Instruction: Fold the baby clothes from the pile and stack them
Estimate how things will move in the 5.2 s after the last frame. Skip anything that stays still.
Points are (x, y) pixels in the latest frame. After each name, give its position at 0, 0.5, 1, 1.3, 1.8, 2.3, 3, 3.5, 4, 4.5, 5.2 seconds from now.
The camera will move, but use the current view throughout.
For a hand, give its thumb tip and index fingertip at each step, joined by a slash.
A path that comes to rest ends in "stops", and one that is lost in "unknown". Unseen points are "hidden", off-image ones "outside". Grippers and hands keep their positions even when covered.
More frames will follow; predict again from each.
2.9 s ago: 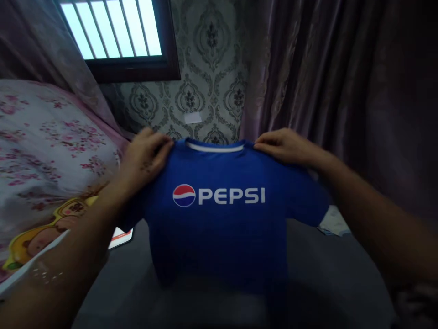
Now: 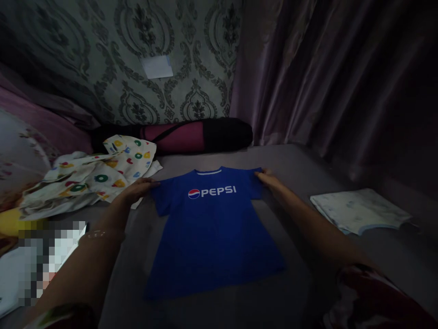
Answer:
blue Pepsi T-shirt: (212, 222) (213, 222) (213, 221) (212, 222) (211, 221) (214, 227) (214, 232) (212, 227) (213, 222) (212, 225) (214, 230)
left hand: (163, 184)/(158, 186) (159, 185)/(158, 186) (196, 182)/(196, 177) (197, 179)/(194, 172) (169, 207)/(162, 200) (165, 265)/(155, 262) (156, 288)/(160, 271) (153, 230)/(153, 236) (161, 207)/(158, 210) (179, 211)/(177, 200) (174, 279)/(178, 247)
right hand: (255, 173)/(253, 173) (256, 175)/(259, 175) (224, 179)/(223, 173) (219, 175)/(221, 167) (259, 192)/(255, 195) (268, 245)/(269, 238) (279, 259)/(273, 256) (243, 218)/(241, 213) (237, 224)/(240, 205) (236, 223)/(240, 205) (275, 282)/(262, 252)

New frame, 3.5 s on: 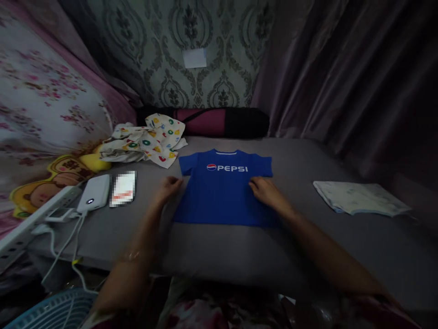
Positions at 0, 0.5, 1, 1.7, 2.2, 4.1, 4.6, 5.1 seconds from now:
blue Pepsi T-shirt: (225, 187) (225, 188) (224, 188) (226, 188) (226, 186) (237, 186) (227, 187) (226, 187)
left hand: (183, 180)/(181, 186) (187, 170)/(184, 173) (201, 173)/(200, 166) (194, 214)/(198, 197) (222, 215)/(227, 203) unknown
right hand: (250, 184)/(249, 183) (245, 189)/(249, 179) (244, 189)/(249, 179) (268, 226)/(262, 210) (249, 201)/(244, 193) (264, 213)/(269, 217) (256, 219)/(251, 213) (253, 214)/(252, 217)

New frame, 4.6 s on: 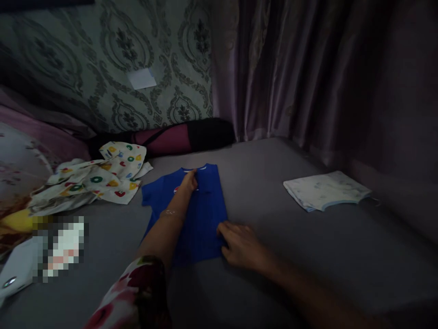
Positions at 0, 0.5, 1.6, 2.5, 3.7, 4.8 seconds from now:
blue Pepsi T-shirt: (194, 212) (192, 212) (186, 216) (182, 215) (178, 218) (185, 216)
left hand: (203, 167)/(202, 166) (200, 178)/(198, 166) (235, 257)/(234, 231) (227, 245)/(229, 228) (224, 249)/(229, 234) (226, 246)/(228, 229)
right hand: (225, 246)/(219, 239) (220, 241)/(221, 244) (206, 172)/(213, 165) (200, 182)/(206, 174) unknown

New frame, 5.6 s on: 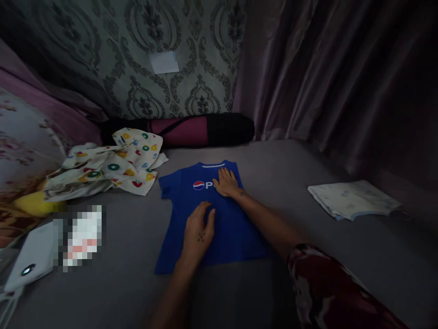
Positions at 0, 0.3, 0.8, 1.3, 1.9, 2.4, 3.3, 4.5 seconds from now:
left hand: (212, 210)/(212, 203) (191, 204)/(189, 201) (173, 208)/(169, 205) (169, 216)/(165, 216) (175, 220)/(172, 223) (175, 220)/(173, 221) (195, 221)/(194, 218) (204, 232)/(202, 213)
right hand: (214, 178)/(220, 170) (219, 170)/(225, 162) (223, 181)/(229, 172) (227, 206)/(232, 190) (206, 203)/(214, 208) (158, 189)/(162, 183) (205, 177)/(206, 169) (185, 174)/(189, 167)

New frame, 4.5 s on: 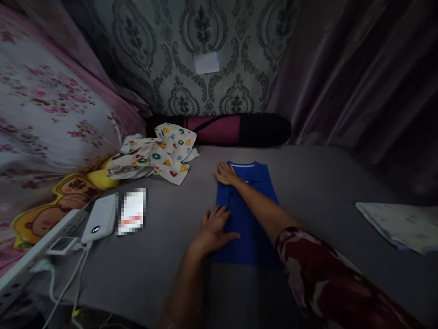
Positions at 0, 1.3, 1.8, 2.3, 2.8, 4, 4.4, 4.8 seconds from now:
left hand: (235, 230)/(232, 211) (194, 197)/(196, 192) (198, 198)/(200, 193) (216, 202)/(221, 198) (217, 202)/(222, 199) (215, 202)/(221, 199) stops
right hand: (216, 170)/(219, 164) (206, 218)/(210, 199) unknown

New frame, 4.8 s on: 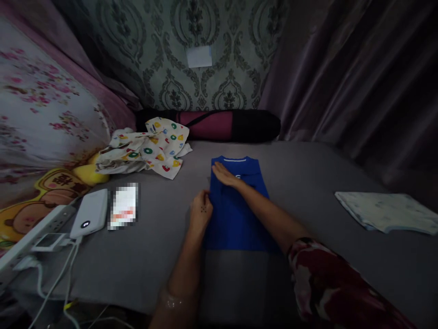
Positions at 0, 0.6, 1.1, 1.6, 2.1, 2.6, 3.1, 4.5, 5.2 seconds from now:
blue Pepsi T-shirt: (238, 201) (238, 200) (239, 202) (241, 204) (240, 202) (240, 189) stops
left hand: (206, 195)/(212, 193) (214, 197)/(215, 194) (224, 215)/(221, 208) (219, 249)/(222, 234) (204, 234)/(219, 224) (213, 206)/(212, 208) (209, 203)/(207, 200) (212, 212)/(208, 197) (198, 209)/(201, 196)
right hand: (215, 168)/(217, 163) (235, 175)/(240, 167) (255, 221)/(255, 201) (268, 253)/(261, 232) (285, 243)/(264, 226) (272, 211)/(267, 206) (275, 209)/(271, 198) (238, 217)/(227, 206) (210, 220)/(201, 206)

